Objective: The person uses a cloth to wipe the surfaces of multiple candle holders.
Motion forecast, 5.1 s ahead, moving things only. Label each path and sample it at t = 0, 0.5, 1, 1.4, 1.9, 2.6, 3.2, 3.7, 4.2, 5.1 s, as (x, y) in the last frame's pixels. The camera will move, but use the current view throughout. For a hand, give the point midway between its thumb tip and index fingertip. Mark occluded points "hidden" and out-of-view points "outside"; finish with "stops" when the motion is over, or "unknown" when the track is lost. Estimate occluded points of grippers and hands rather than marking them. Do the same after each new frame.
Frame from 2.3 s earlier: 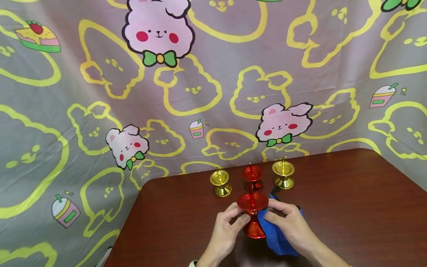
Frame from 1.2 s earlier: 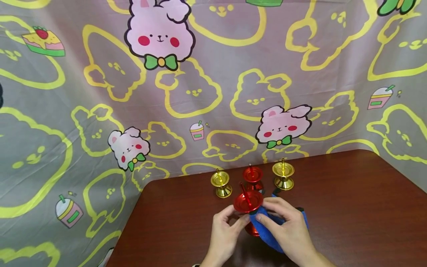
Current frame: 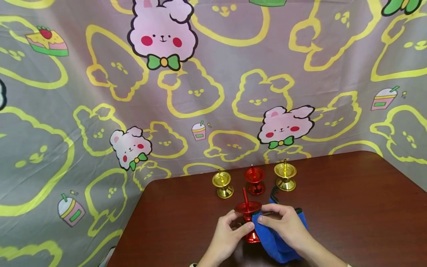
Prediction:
red candle holder: (250, 219) (228, 211) (194, 197) (193, 190) stops
gold candle holder: (223, 185) (223, 185) (223, 185) (223, 185) (223, 185) (223, 185) (223, 185) (222, 184) (222, 184) (245, 208)
blue cleaning cloth: (277, 239) (277, 229) (304, 221) (340, 217) (345, 224) (337, 228) (334, 228) (332, 229) (332, 230) (323, 231)
left hand: (253, 219) (231, 210) (197, 197) (195, 189) (194, 187) (194, 190) (208, 198) (221, 187) (225, 186) (249, 210)
right hand: (258, 214) (278, 209) (328, 197) (375, 182) (368, 194) (350, 201) (345, 201) (338, 202) (335, 206) (318, 203)

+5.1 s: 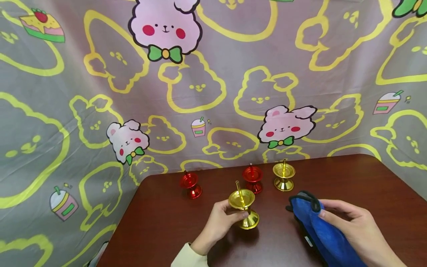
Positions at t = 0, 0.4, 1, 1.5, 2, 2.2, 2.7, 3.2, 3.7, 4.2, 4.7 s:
gold candle holder: (244, 208) (256, 221) (264, 226) (267, 233) (268, 232) (266, 231) (264, 226) (266, 225) (270, 238) stops
blue cleaning cloth: (322, 234) (311, 233) (293, 233) (295, 238) (296, 237) (297, 238) (310, 231) (296, 237) (294, 241) stops
left hand: (247, 210) (260, 223) (269, 228) (272, 233) (274, 234) (273, 233) (267, 230) (266, 230) (274, 239) stops
right hand: (318, 206) (300, 204) (277, 219) (278, 227) (276, 227) (273, 227) (266, 224) (272, 217) (279, 225) stops

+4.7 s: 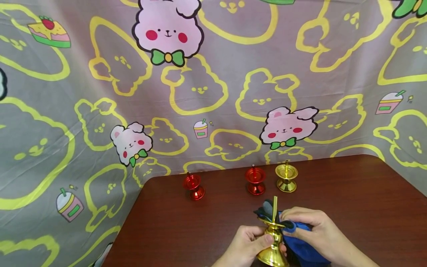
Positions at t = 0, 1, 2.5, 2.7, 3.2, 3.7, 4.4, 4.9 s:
gold candle holder: (274, 237) (262, 234) (270, 237) (270, 237) (267, 233) (263, 226) (268, 228) (266, 233)
blue cleaning cloth: (298, 241) (287, 231) (295, 241) (296, 241) (291, 240) (281, 232) (292, 239) (292, 239)
left hand: (278, 237) (271, 239) (274, 239) (275, 240) (274, 238) (268, 229) (268, 227) (270, 231)
right hand: (282, 225) (268, 231) (279, 226) (279, 226) (274, 228) (268, 225) (274, 219) (273, 225)

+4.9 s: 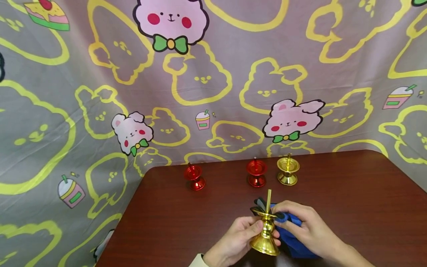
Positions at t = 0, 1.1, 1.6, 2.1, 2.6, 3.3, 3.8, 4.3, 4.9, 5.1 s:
gold candle holder: (266, 227) (261, 220) (259, 220) (261, 223) (266, 231) (269, 240) stops
left hand: (271, 225) (269, 223) (267, 223) (266, 223) (271, 233) (272, 236) (271, 235) (273, 233) (271, 239) (271, 239)
right hand: (274, 219) (264, 217) (267, 219) (275, 215) (274, 208) (270, 209) (269, 211) (271, 209) (277, 205) (282, 196)

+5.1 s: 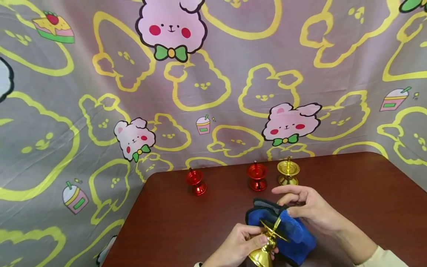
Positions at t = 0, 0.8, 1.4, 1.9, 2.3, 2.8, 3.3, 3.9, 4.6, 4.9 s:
gold candle holder: (268, 241) (258, 215) (264, 209) (264, 210) (264, 210) stops
blue cleaning cloth: (290, 233) (288, 225) (284, 230) (283, 232) (283, 232) (281, 233) (276, 234) (283, 234) stops
left hand: (271, 241) (261, 216) (264, 209) (266, 210) (266, 212) (263, 210) (264, 209) (261, 208) (258, 211) (259, 210)
right hand: (282, 198) (293, 192) (279, 198) (272, 201) (270, 202) (267, 204) (263, 207) (271, 208) stops

